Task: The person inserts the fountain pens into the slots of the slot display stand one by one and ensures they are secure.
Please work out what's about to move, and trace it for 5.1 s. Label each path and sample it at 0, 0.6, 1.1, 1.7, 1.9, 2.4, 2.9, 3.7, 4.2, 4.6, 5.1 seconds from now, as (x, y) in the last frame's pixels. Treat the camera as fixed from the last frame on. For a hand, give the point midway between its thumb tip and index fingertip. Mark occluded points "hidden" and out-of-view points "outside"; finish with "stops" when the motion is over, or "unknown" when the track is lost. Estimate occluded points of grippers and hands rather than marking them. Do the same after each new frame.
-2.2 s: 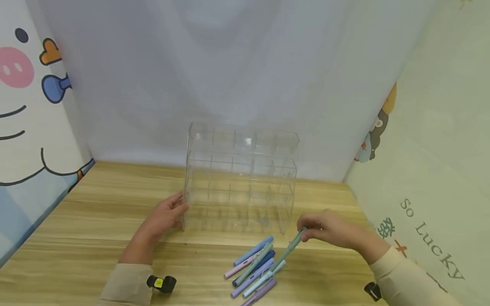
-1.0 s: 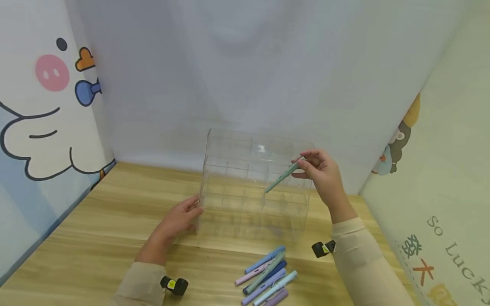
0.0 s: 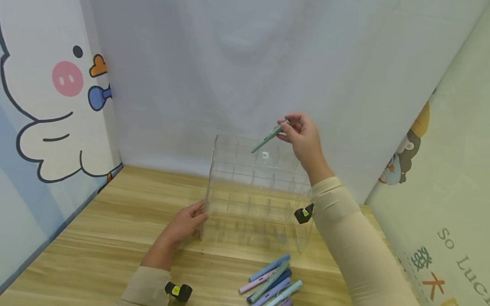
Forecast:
sage green fountain pen: (270, 137) (263, 145) (257, 147) stops
right hand: (278, 123) (270, 134) (268, 137) (272, 136) (279, 138) (294, 158) (308, 190) (298, 227) (293, 258) (295, 271) (296, 277)

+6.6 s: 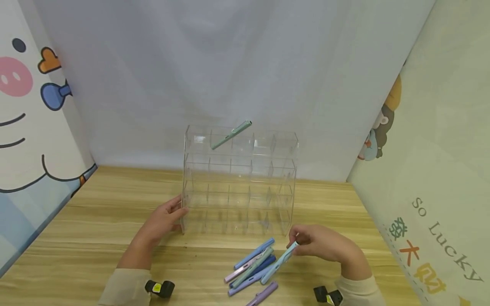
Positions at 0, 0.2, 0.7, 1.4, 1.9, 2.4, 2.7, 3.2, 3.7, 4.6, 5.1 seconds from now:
pale aqua fountain pen: (280, 263) (283, 259) (290, 254) (295, 220) (296, 194) (288, 146) (282, 121) (271, 123) (258, 133) (254, 136) (254, 136)
right hand: (286, 243) (288, 241) (291, 236) (296, 202) (304, 179) (297, 132) (291, 109) (278, 113) (267, 123) (265, 127) (278, 129)

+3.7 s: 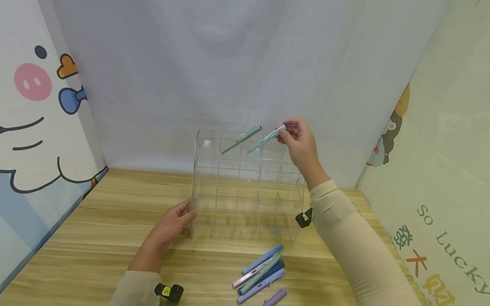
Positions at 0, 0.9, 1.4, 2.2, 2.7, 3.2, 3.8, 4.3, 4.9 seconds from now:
right hand: (276, 128) (274, 132) (287, 134) (305, 184) (298, 202) (279, 227) (269, 251) (269, 256) (272, 256)

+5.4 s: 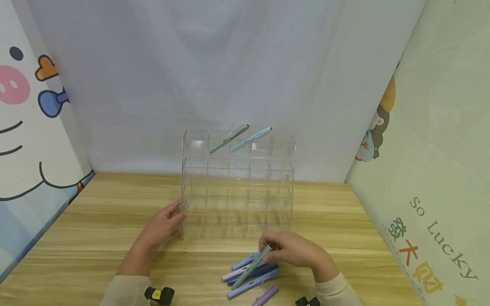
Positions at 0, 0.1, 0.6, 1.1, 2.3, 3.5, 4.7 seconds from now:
sage green fountain pen: (252, 267) (253, 266) (263, 248) (273, 236) (295, 166) (275, 138) (272, 142)
right hand: (258, 250) (257, 248) (262, 232) (271, 212) (301, 150) (281, 122) (280, 129)

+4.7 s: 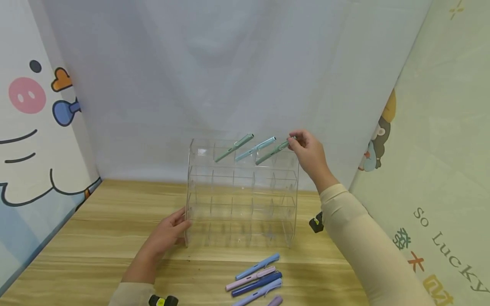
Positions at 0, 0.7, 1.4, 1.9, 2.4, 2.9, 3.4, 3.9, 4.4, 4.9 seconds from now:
right hand: (283, 138) (297, 137) (314, 183) (302, 205) (276, 231) (271, 247) (271, 253) (273, 256) (273, 254) (268, 249)

